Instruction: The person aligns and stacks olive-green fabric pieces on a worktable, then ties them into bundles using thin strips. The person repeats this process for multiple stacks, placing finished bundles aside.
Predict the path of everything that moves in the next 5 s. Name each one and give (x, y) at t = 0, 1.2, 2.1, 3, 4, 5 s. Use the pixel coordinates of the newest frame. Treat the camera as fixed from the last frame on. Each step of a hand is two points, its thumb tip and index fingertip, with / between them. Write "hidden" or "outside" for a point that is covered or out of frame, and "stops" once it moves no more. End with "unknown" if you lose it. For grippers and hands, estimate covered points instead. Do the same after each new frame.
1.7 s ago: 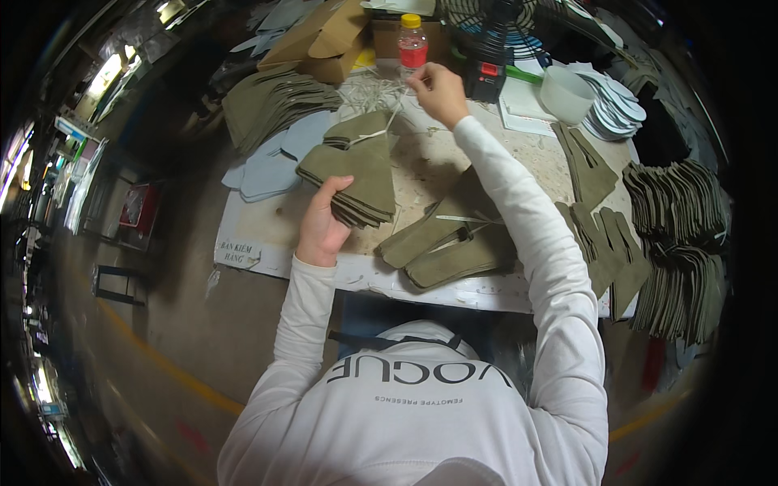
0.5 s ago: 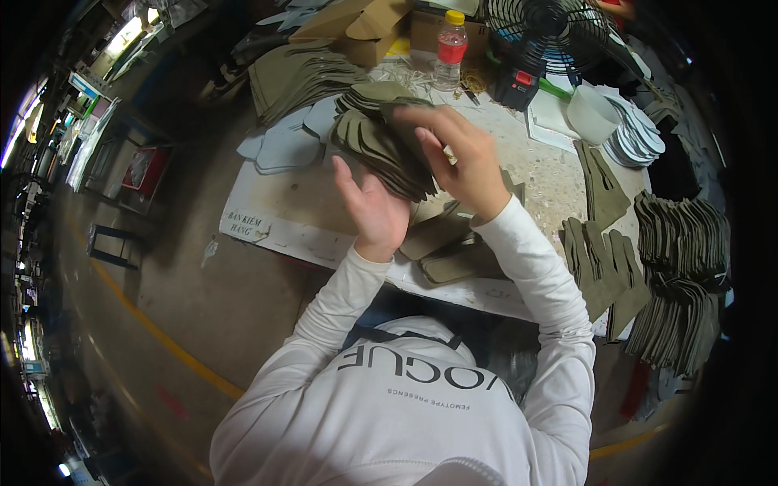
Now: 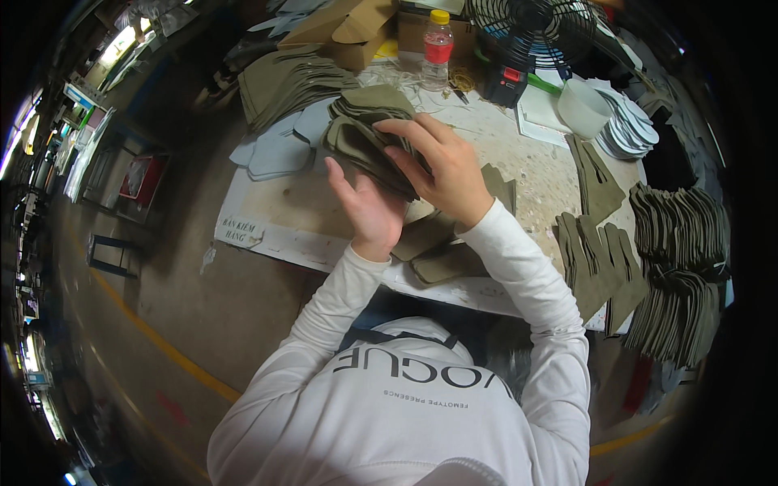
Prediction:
stack of short olive fabric pieces: (368, 136) (446, 114) (450, 122) stops
thin pale tie strip: (473, 220) (473, 220) (487, 222) (493, 223) (390, 26) hidden
stack of long slotted olive fabric pieces: (445, 243) (445, 243) (445, 243) (445, 243) (445, 243) (404, 254)
left hand: (322, 159)/(374, 125) (449, 131)/(443, 123) (482, 224)/(483, 209) (473, 227)/(477, 211) (390, 43)/(384, 41) (406, 216)/(426, 193)
right hand: (391, 152)/(384, 128) (505, 136)/(518, 132) (508, 199)/(510, 198) (538, 193)/(522, 190) (520, 185)/(518, 176) (480, 236)/(486, 213)

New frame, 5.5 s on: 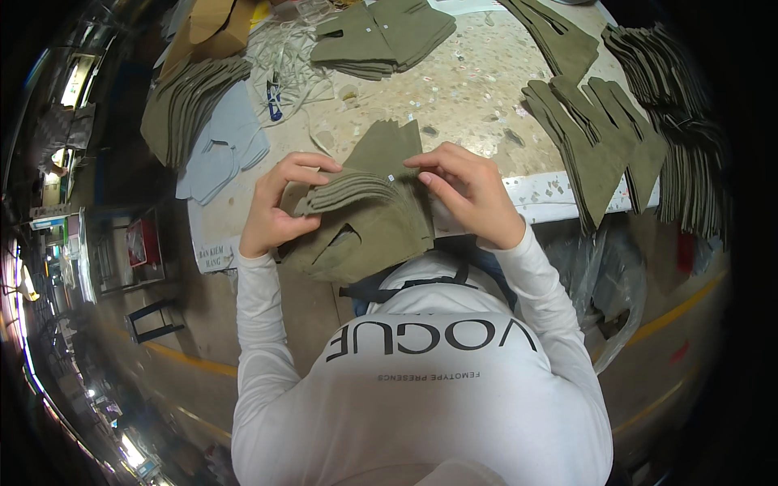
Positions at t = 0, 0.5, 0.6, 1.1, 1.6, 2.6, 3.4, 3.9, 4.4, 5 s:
stack of long slotted olive fabric pieces: (365, 221) (347, 230) (346, 230) (343, 232) (344, 231) (354, 221) (326, 218) (202, 125) (268, 169) (245, 181)
stack of long slotted olive fabric pieces: hidden hidden hidden hidden hidden hidden (387, 148) (387, 148) (373, 219) (388, 222)
left hand: (319, 214)/(322, 180) (309, 223)/(325, 198) (308, 221)/(326, 202) (313, 221)/(325, 214) (305, 222)/(318, 214) (352, 182)/(367, 159) (291, 202)/(285, 170) (165, 107)/(146, 92) (308, 209)/(297, 190) (246, 200)/(240, 181)
right hand: (428, 177)/(417, 164) (364, 190)/(358, 178) (364, 190)/(358, 179) (367, 183)/(355, 182) (368, 190)/(355, 184) (409, 193)/(399, 173) (407, 172)/(384, 171) (428, 136)/(414, 130) (361, 183)/(351, 163) (414, 228)/(409, 169)

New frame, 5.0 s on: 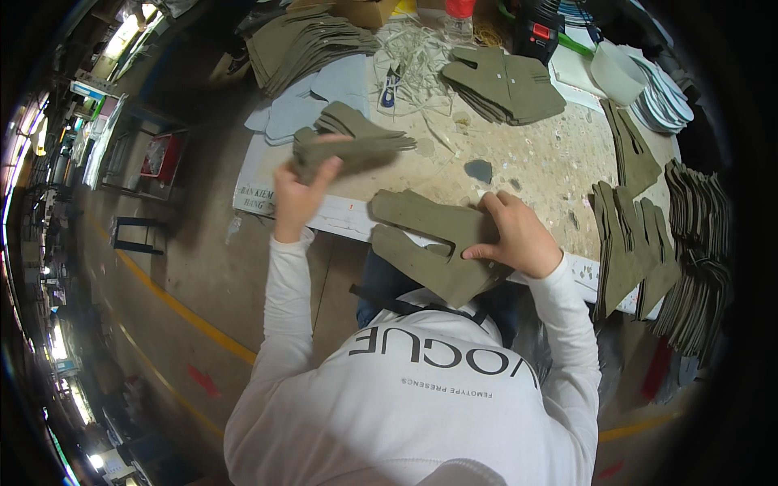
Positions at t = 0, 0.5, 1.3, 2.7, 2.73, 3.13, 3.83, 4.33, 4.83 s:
stack of long slotted olive fabric pieces: (345, 143) (225, 98) (326, 139) (335, 141) stops
stack of long slotted olive fabric pieces: (450, 243) (476, 255) (420, 125) (423, 131) stops
long slotted olive fabric piece: hidden hidden hidden (589, 179) (579, 189) (519, 219) (510, 222) (515, 222) (516, 229)
left hand: (335, 160)/(335, 141) (230, 86)/(222, 73) (336, 172)/(335, 164) (468, 245)/(488, 237) (473, 258)/(491, 250) (457, 273)/(479, 266) (470, 284)/(489, 267) (456, 284)/(476, 277) (441, 236)/(454, 226)
right hand: (466, 257)/(482, 207) (496, 266)/(495, 213) (403, 177)/(401, 144) (611, 198)/(613, 189) (591, 219)/(592, 211) (508, 285)/(510, 275) (570, 224)/(581, 198) (512, 293)/(502, 269) (552, 270)/(551, 249)

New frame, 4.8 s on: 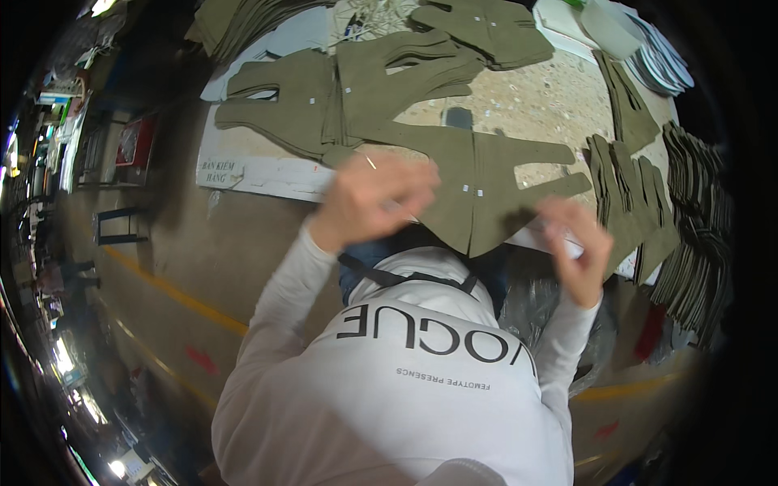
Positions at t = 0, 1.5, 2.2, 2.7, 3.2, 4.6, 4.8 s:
long slotted olive fabric piece: (442, 170) (442, 170) (442, 170) (442, 170) (442, 170) (432, 183) (473, 187)
long slotted olive fabric piece: (501, 182) (501, 182) (501, 182) (501, 182) (501, 182) (354, 167) (374, 169)
short notched olive fabric piece: hidden (325, 12) (447, 163) (443, 181) (445, 183) hidden hidden
short notched olive fabric piece: hidden hidden (556, 111) (501, 189) (497, 194) hidden hidden
left hand: (417, 194)/(431, 182) (267, 18)/(278, 0) (423, 186)/(426, 166) (414, 205)/(416, 177) (419, 208)/(422, 178) (328, 178)/(324, 140) (357, 174)/(355, 131)
right hand: (545, 230)/(544, 207) (535, 47)/(549, 48) (570, 96)/(562, 74) (512, 222)/(523, 188) (505, 228)/(517, 187) (452, 195)/(464, 146) (502, 190)/(497, 140)

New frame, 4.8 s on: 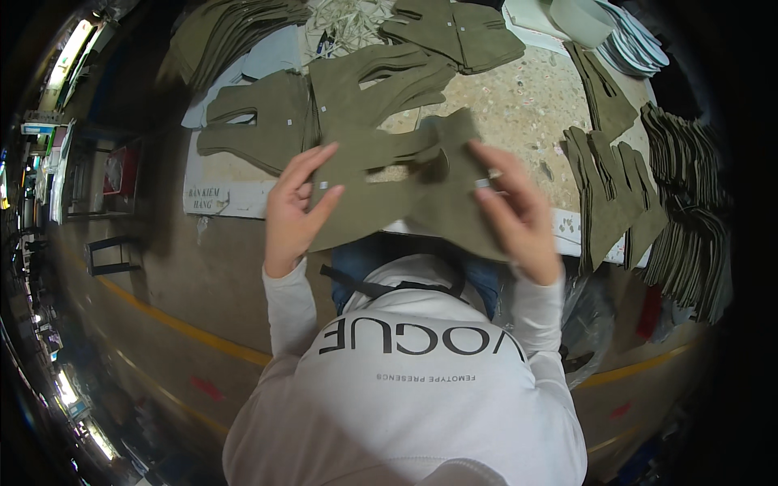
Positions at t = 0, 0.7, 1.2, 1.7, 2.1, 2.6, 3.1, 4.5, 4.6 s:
long slotted olive fabric piece: (452, 194) (399, 181) (481, 198) hidden hidden hidden hidden hidden hidden
long slotted olive fabric piece: (355, 185) (366, 230) (399, 193) (421, 192) (465, 173) (409, 185) (201, 185) (210, 190) (210, 190)
short notched olive fabric piece: hidden (485, 179) (512, 185) (476, 146) hidden hidden hidden hidden hidden
left hand: (339, 191)/(333, 149) (350, 185)/(348, 172) (376, 197)/(377, 158) (392, 203)/(387, 159) (397, 205)/(388, 160) (369, 208)/(403, 166) (210, 201)/(186, 205) (212, 110)/(207, 108) (204, 104)/(200, 103)
right hand: (482, 194)/(473, 145) (536, 203)/(527, 150) (531, 198)/(521, 161) (498, 187)/(481, 147) (410, 213)/(404, 172) (487, 123)/(480, 98) (480, 128)/(472, 113) (364, 149)/(348, 132) (361, 147)/(349, 131)

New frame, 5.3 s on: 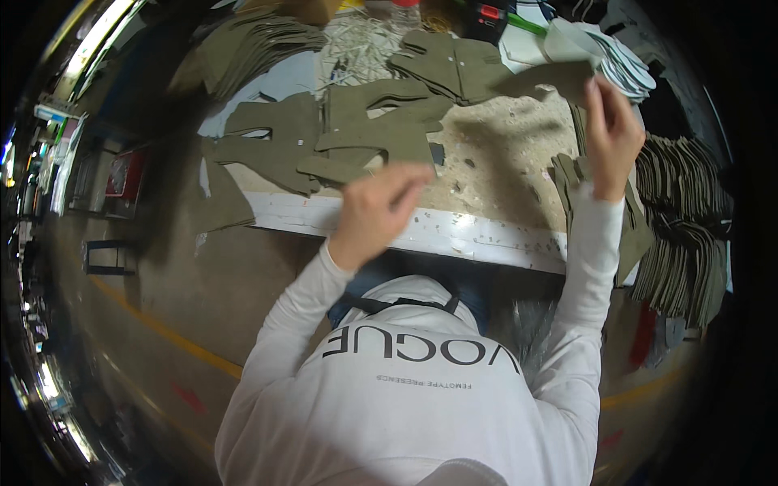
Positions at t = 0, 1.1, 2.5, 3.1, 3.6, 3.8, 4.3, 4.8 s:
long slotted olive fabric piece: (395, 148) (412, 192) (344, 190) stops
long slotted olive fabric piece: (550, 80) (483, 188) (533, 198) stops
short notched olive fabric piece: hidden hidden hidden (410, 67) (427, 194) (424, 200) (424, 202) (419, 173)
short notched olive fabric piece: hidden hidden hidden (531, 103) (479, 195) (472, 209) (470, 211) (478, 206)
left hand: (420, 187)/(426, 175) (444, 268)/(459, 248) (399, 61)/(388, 47) (380, 47)/(391, 35) (413, 229)/(408, 192) (412, 241)/(404, 203) (413, 248)/(407, 216) (470, 222)/(477, 191)
right hand: (586, 91)/(585, 81) (460, 262)/(462, 216) (503, 77)/(514, 68) (540, 77)/(531, 66) (489, 232)/(498, 202) (487, 248)/(498, 216) (481, 268)/(487, 229) (478, 268)/(482, 244)

